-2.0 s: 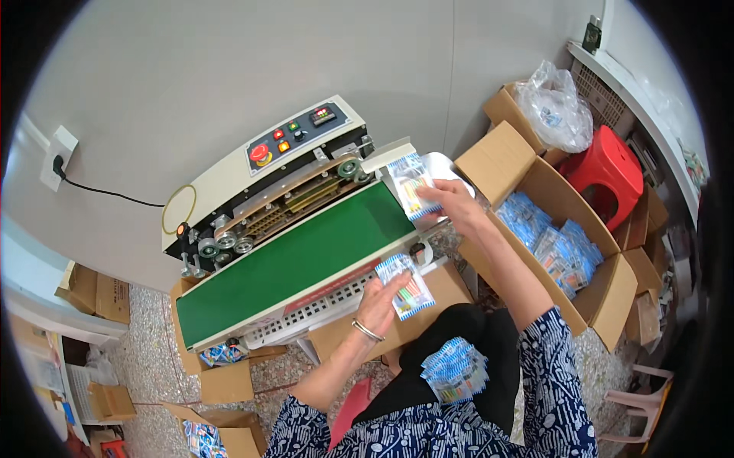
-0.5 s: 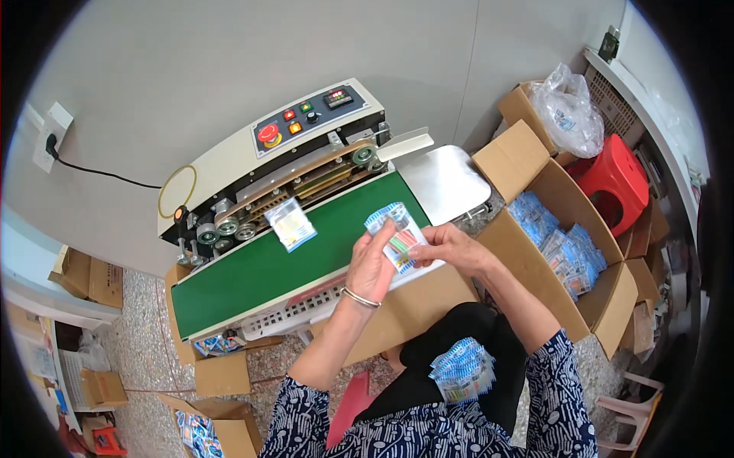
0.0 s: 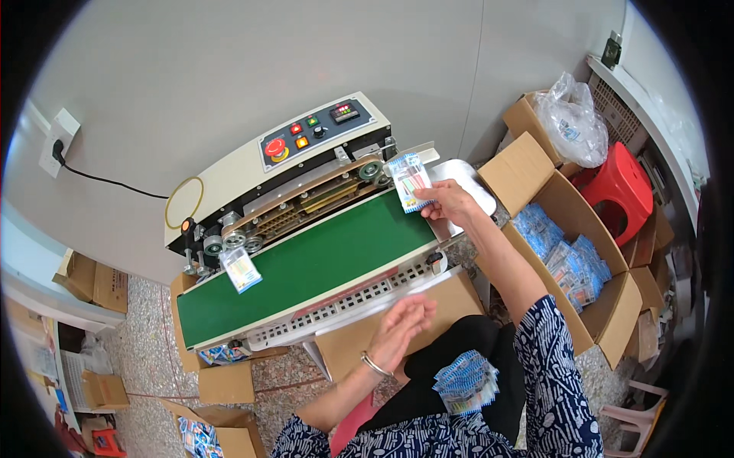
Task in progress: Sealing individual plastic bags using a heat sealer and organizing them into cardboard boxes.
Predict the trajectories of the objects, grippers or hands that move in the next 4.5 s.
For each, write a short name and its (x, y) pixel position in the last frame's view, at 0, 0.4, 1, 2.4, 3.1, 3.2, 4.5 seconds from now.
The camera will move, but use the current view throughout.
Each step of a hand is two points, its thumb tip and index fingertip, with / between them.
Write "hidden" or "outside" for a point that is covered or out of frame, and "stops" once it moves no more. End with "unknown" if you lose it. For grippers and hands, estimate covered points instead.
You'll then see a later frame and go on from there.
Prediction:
blue-edged packet with green and red contents: (411, 182) (369, 207) (310, 246) (310, 246) hidden hidden hidden
blue-edged plastic packet: hidden hidden hidden hidden (473, 258) (471, 256) (357, 209)
small bunch of blue-edged packets: hidden hidden hidden (500, 380) (428, 277) (425, 274) (399, 281)
left hand: (419, 310)/(423, 297) (417, 330)/(421, 316) (439, 375)/(439, 353) (501, 372)/(507, 354) (435, 280)/(434, 265) (431, 278)/(430, 263) (406, 285)/(408, 270)
right hand: (415, 192)/(416, 196) (374, 211)/(378, 218) (504, 278)/(505, 288) (497, 402)/(494, 379) (469, 272)/(458, 268) (468, 267)/(457, 263) (371, 201)/(391, 196)

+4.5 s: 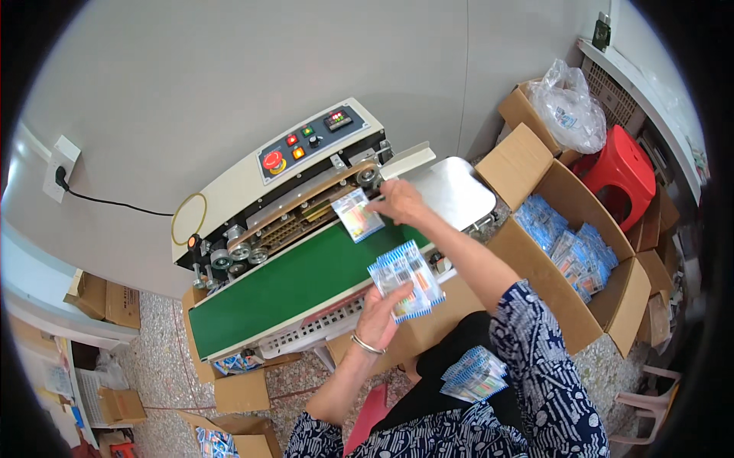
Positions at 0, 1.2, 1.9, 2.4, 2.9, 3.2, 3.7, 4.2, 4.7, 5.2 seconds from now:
blue-edged plastic packet: (357, 214) (221, 293) (221, 293) hidden hidden hidden hidden hidden hidden hidden
blue-edged packet with orange contents: (417, 278) (413, 230) (415, 185) (373, 203) (309, 241) (309, 241) (309, 241) (309, 241) hidden hidden
blue-edged packet with yellow contents: hidden hidden hidden hidden (397, 235) (407, 185) (372, 204) (228, 313) stops
blue-edged packet with yellow-green contents: hidden hidden hidden hidden hidden (376, 276) (392, 292) (387, 240) (412, 182) (366, 212)
small bunch of blue-edged packets: (401, 283) (388, 246) (380, 264) (399, 284) (379, 249) hidden hidden hidden hidden hidden
left hand: (408, 286)/(409, 271) (396, 242)/(393, 228) (379, 268)/(376, 257) (397, 289)/(396, 278) (386, 251)/(381, 238) (388, 271)/(385, 259) (404, 288)/(402, 278) (384, 232)/(393, 223) (407, 293)/(409, 278) (434, 329)/(434, 314)
right hand: (369, 205)/(390, 198) (423, 227)/(417, 237) (425, 186)/(420, 197) (378, 197)/(379, 209) (407, 237)/(404, 242) (417, 191)/(416, 199) (382, 201)/(385, 209) (405, 252)/(404, 254) (421, 189)/(421, 194) (372, 210)/(381, 205)

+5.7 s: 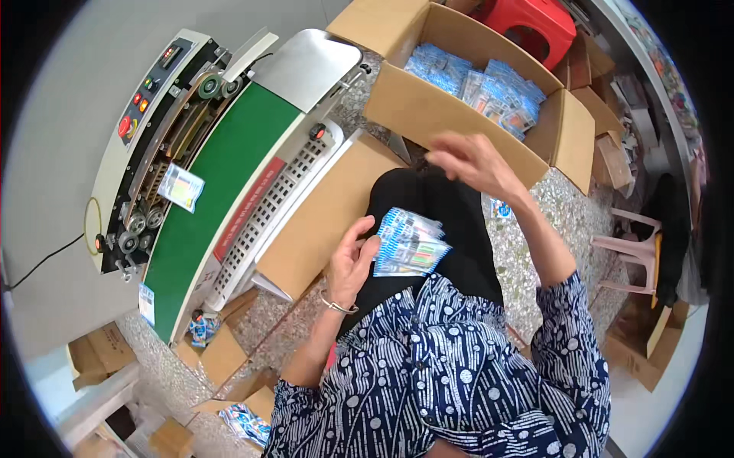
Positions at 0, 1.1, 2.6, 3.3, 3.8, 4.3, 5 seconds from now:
blue-edged packet with yellow contents: hidden hidden hidden (434, 203) (386, 116) (239, 74) (231, 109)
bunch of blue-edged packets: hidden (378, 171) (401, 206) (390, 209) (395, 213) (403, 217) (402, 220)
left hand: (378, 240)/(370, 218) (386, 198)/(379, 171) (398, 228)/(391, 210) (400, 231)/(395, 214) (399, 230)/(397, 215) (409, 233)/(409, 221) (410, 235)/(413, 223)
right hand: (432, 160)/(438, 155) (398, 209)/(392, 171) (432, 206)/(433, 209) (439, 204)/(442, 202) (393, 121)/(384, 120) (265, 77)/(264, 76) (238, 114)/(245, 106)

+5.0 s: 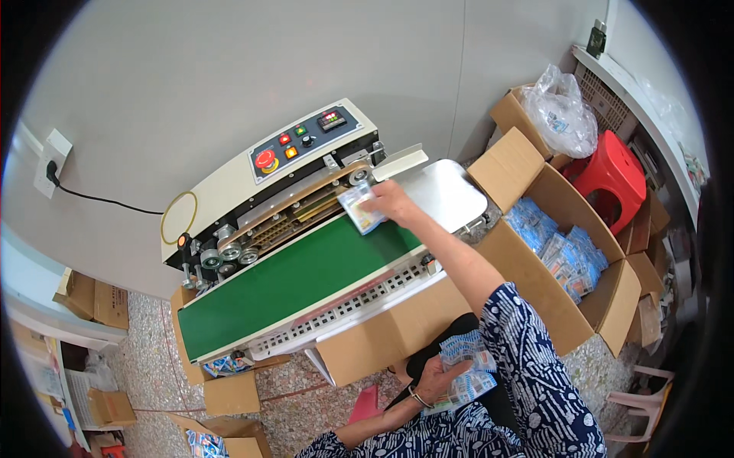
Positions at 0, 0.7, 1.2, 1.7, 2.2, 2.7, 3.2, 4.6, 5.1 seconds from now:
blue-edged packet with yellow contents: (362, 207) (283, 260) (283, 260) (283, 260) (283, 260) hidden hidden hidden hidden
blue-edged packet with multicolored contents: hidden hidden hidden (455, 231) (390, 185) (352, 214) (297, 250) (297, 250) hidden
blue-edged packet with orange contents: hidden hidden hidden hidden hidden hidden (473, 338) (384, 189) (389, 184)
bunch of blue-edged packets: (463, 350) (459, 344) (459, 338) (457, 344) (460, 342) (455, 343) stops
left hand: (466, 364)/(470, 355) (458, 358)/(459, 344) stops
right hand: (356, 208)/(362, 203) (494, 340)/(491, 328) (477, 339)/(481, 346) (450, 232)/(444, 236) (391, 188)/(394, 194) (354, 210)/(372, 211) (483, 331)/(480, 328) (384, 197)/(383, 195) (392, 188)/(393, 189)

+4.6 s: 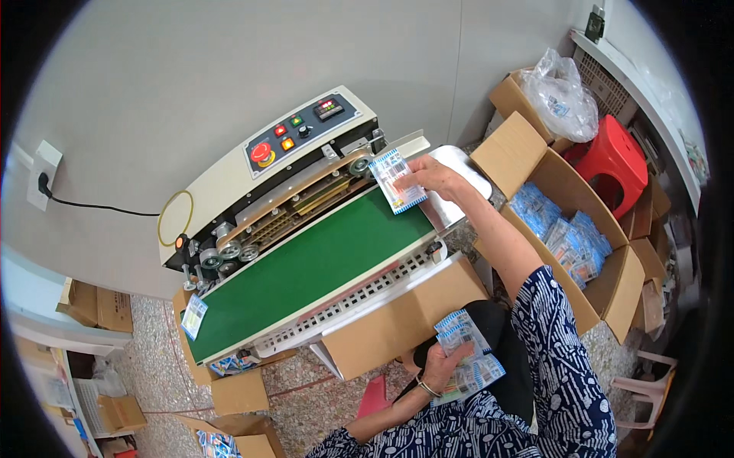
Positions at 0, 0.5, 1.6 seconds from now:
blue-edged packet with orange contents: (397, 180) (401, 174) (296, 249)
right hand: (394, 186)/(393, 184) (402, 177)/(403, 178) (476, 337)/(478, 329)

